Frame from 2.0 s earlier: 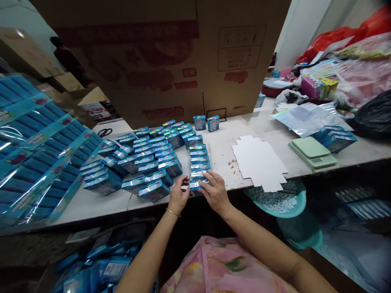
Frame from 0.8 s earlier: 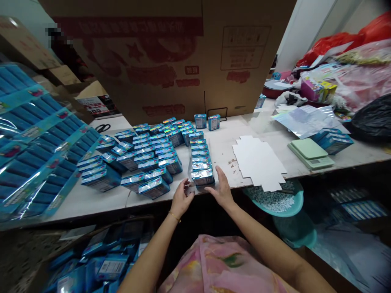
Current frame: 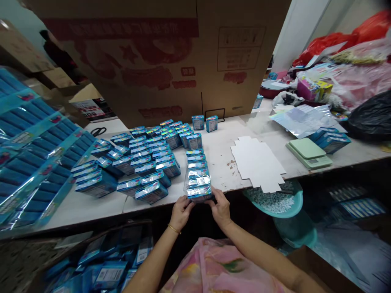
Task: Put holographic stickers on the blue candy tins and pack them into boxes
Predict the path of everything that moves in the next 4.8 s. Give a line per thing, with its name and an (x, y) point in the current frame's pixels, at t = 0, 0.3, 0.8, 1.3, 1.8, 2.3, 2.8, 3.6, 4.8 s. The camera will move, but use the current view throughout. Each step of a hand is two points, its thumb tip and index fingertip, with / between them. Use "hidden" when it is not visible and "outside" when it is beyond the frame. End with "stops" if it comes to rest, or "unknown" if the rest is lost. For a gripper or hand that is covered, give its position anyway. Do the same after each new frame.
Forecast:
plastic-wrapped display box of blue tins: (198, 177) (199, 172) (193, 173) (192, 172) (194, 168) (192, 171) (195, 176) (199, 177) (203, 176)
left hand: (195, 201)/(197, 202) (191, 198)/(194, 198) (180, 194)/(181, 189) (181, 195)/(175, 183) (184, 196)/(175, 182) (184, 196)/(182, 186) (170, 190)/(169, 187) (167, 180)/(167, 186) (169, 180)/(169, 186)
right hand: (210, 197)/(209, 187) (209, 194)/(209, 190) (199, 196)/(194, 186) (194, 194)/(189, 194) (184, 190)/(185, 192) (180, 195)/(182, 197) (192, 170)/(191, 165) (224, 161)/(226, 163) unknown

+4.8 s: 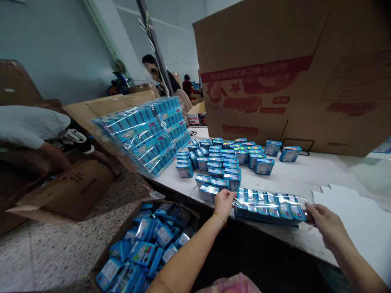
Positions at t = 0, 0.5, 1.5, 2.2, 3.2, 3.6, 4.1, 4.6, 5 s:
plastic-wrapped display box of blue tins: (269, 206) (269, 207) (259, 204) (259, 204) (264, 207) (290, 196) (321, 162) (325, 164) (325, 164)
white and blue folding cardboard tray: (360, 224) (360, 224) (360, 224) (360, 224) (360, 224) (360, 224) (360, 224) (360, 228) (375, 233)
left hand: (237, 192)/(234, 197) (239, 191)/(237, 198) (234, 226)/(232, 219) (245, 254)/(248, 255) (245, 199)/(238, 197) (277, 172)/(268, 172) (304, 148)/(302, 148) (312, 204)/(306, 202) (278, 233)/(272, 228)

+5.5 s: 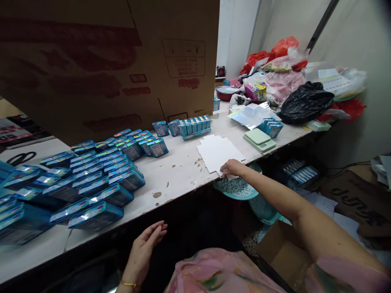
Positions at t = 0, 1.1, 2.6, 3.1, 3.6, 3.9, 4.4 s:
white and blue folding cardboard tray: (220, 153) (176, 181) (172, 168) (172, 166) (176, 163) (173, 164) (173, 174)
left hand: (162, 225)/(163, 222) (163, 205)/(168, 202) (178, 188)/(176, 193) (173, 188)/(178, 187) (175, 187)/(180, 184) (180, 185)/(183, 187) (190, 202)/(188, 201)
right hand: (223, 176)/(221, 171) (202, 195)/(194, 191) (185, 190)/(180, 188) (187, 182)/(180, 176) (187, 182)/(179, 178) (187, 183)/(178, 176) (190, 164)/(185, 160)

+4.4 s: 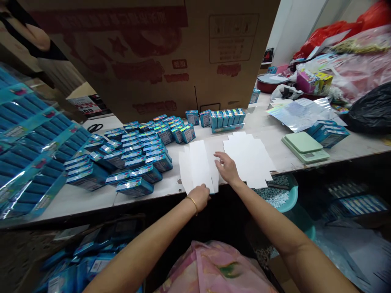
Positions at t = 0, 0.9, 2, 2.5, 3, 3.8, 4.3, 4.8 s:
white and blue folding cardboard tray: (198, 166) (192, 210) (192, 214) (194, 214) (193, 174) (195, 171) (198, 174) (208, 182)
left hand: (210, 198)/(208, 196) (177, 184)/(183, 178) (187, 181)/(184, 182) (187, 182)/(186, 179) (193, 200)/(195, 187) (190, 189)/(195, 177) (193, 191)/(195, 187) (196, 193)/(205, 183)
right hand: (216, 161)/(212, 155) (204, 181)/(196, 177) (193, 178)/(197, 177) (192, 184)/(191, 180) (214, 169)/(215, 167) (200, 175)/(205, 176) (204, 189)/(205, 183) (212, 165)/(211, 170)

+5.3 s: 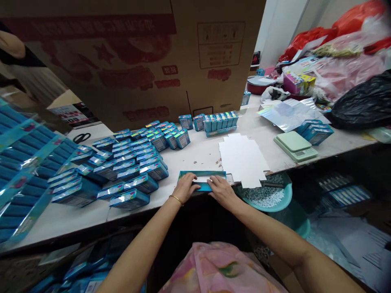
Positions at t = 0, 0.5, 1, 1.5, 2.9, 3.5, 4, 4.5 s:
white and blue folding cardboard tray: (202, 181) (197, 182) (197, 183) (196, 179) (193, 176) (194, 184) (195, 181) (192, 178)
bunch of blue candy tins: (199, 122) (199, 122) (199, 122) (199, 122) (185, 122) (183, 157) stops
left hand: (199, 186)/(197, 182) (196, 197)/(192, 197) (192, 182)/(184, 175) (189, 180)/(183, 173) (178, 177)/(170, 171) (185, 188)/(183, 179) (183, 183)/(181, 178) (185, 192)/(188, 188)
right hand: (210, 195)/(206, 183) (207, 193)/(207, 191) (213, 167)/(209, 160) (200, 175)/(202, 164) (184, 128)/(183, 118) (186, 163)/(183, 148) (184, 165)/(180, 151) (185, 188)/(185, 189)

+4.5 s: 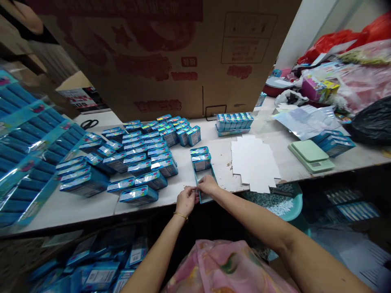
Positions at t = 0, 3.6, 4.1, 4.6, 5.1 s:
white and blue folding cardboard tray: (204, 179) (204, 174) (207, 176) (208, 173) (209, 170)
bunch of blue candy tins: (190, 135) (204, 180) (206, 177) stops
clear plastic sleeve: hidden hidden (279, 134) (267, 124) (277, 119)
left hand: (196, 193)/(199, 189) (213, 193)/(192, 169) (206, 171)/(196, 166) unknown
right hand: (196, 188)/(196, 189) (198, 186)/(196, 165) (270, 145)/(269, 143) (256, 130)/(257, 129) (277, 119)/(272, 123)

